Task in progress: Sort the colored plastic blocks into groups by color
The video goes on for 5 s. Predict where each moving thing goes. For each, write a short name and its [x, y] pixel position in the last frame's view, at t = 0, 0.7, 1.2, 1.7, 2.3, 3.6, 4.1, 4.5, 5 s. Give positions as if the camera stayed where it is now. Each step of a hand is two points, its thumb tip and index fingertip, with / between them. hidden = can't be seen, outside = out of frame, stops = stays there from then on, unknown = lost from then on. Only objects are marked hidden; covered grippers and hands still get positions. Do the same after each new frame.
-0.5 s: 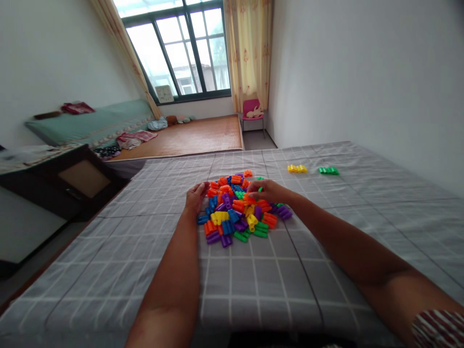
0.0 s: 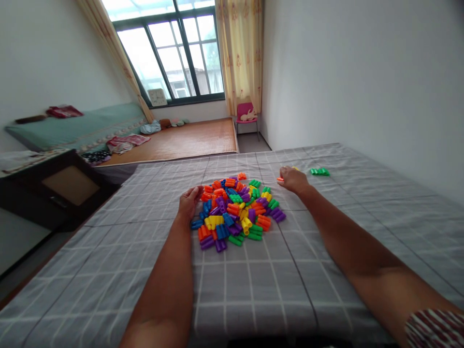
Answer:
orange plastic block: [281, 181] [289, 186] hidden hidden [291, 188] stops
yellow plastic block: [267, 196] [267, 196] [267, 196] [267, 199] [305, 168] [298, 170] stops
yellow plastic block: hidden hidden hidden hidden [245, 197] [245, 197] [245, 197] [243, 201] [256, 180]
right hand: [276, 183]/[279, 178] [291, 190]/[289, 185] [264, 191]/[259, 191] [273, 203]/[268, 196] [302, 171]/[310, 169] [298, 171]/[296, 166] [262, 194]/[258, 193] [245, 202]/[241, 202] [260, 176]/[259, 179]

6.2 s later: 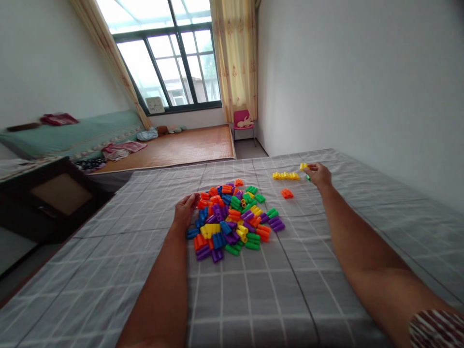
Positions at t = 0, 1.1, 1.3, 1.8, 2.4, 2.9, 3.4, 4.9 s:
yellow plastic block: [304, 166] [294, 175] stops
yellow plastic block: [256, 211] [256, 211] [256, 211] [270, 191] [281, 179] [280, 181] hidden [279, 182]
left hand: [196, 196]/[197, 195] [197, 195]/[198, 195] [198, 196]/[198, 195] [197, 197]/[198, 196] [197, 196]/[198, 196] [198, 205]/[200, 201] [200, 206]/[203, 202] [202, 206]/[203, 203]
right hand: [301, 170]/[305, 168] [266, 200]/[266, 199] [257, 211]/[259, 212] [271, 188]/[272, 188] [285, 178]/[284, 175] [284, 180]/[287, 181] [271, 181]/[270, 180] unknown

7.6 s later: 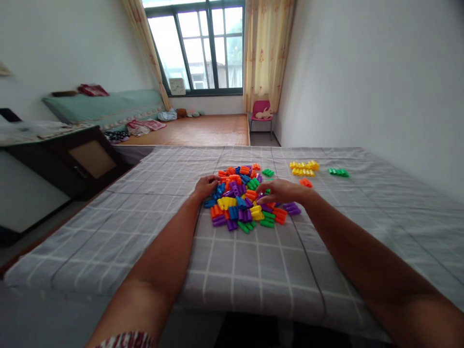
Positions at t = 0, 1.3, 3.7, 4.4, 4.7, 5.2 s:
purple plastic block: hidden [263, 194] [343, 187] stops
right hand: [263, 199]/[259, 193] [262, 192]/[265, 190] [359, 176]/[362, 175] [358, 180]/[356, 176] [343, 164]/[341, 161] [285, 200]/[280, 194]

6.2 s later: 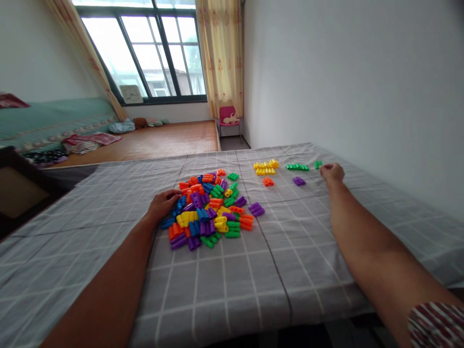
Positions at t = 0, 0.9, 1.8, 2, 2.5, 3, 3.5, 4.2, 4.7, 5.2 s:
green plastic block: [273, 176] [312, 170] stops
green plastic block: [229, 202] [229, 202] [295, 166] [293, 171] stops
green plastic block: hidden hidden hidden hidden [236, 192] [236, 192] [237, 191] [270, 162] [300, 172] [298, 172]
left hand: [182, 196]/[183, 195] [197, 195]/[201, 188] [190, 196]/[191, 194] stops

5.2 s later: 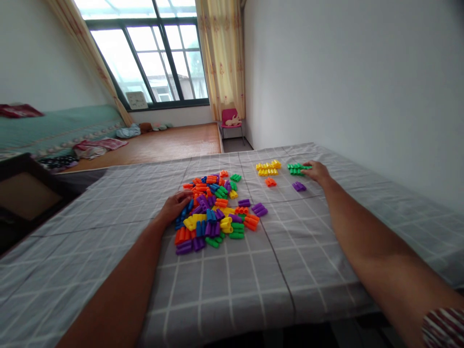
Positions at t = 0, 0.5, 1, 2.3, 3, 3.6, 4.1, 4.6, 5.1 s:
green plastic block: [222, 192] [222, 192] [229, 198] [310, 174] [310, 174] [309, 174] [309, 174] [309, 174] hidden
green plastic block: hidden hidden hidden hidden [234, 188] [246, 181] [303, 164] [318, 173] hidden
left hand: [194, 197]/[194, 195] [200, 199]/[203, 193] [204, 201]/[207, 197] [193, 198]/[194, 196] [190, 193]/[196, 196] [195, 198]/[199, 197] stops
right hand: [301, 171]/[302, 166] [245, 192]/[238, 189] [235, 200]/[233, 195] [314, 173]/[315, 176] [281, 165]/[281, 164] [242, 186]/[241, 185] [303, 164]/[300, 163] [320, 172]/[321, 173] [288, 160]/[286, 159]

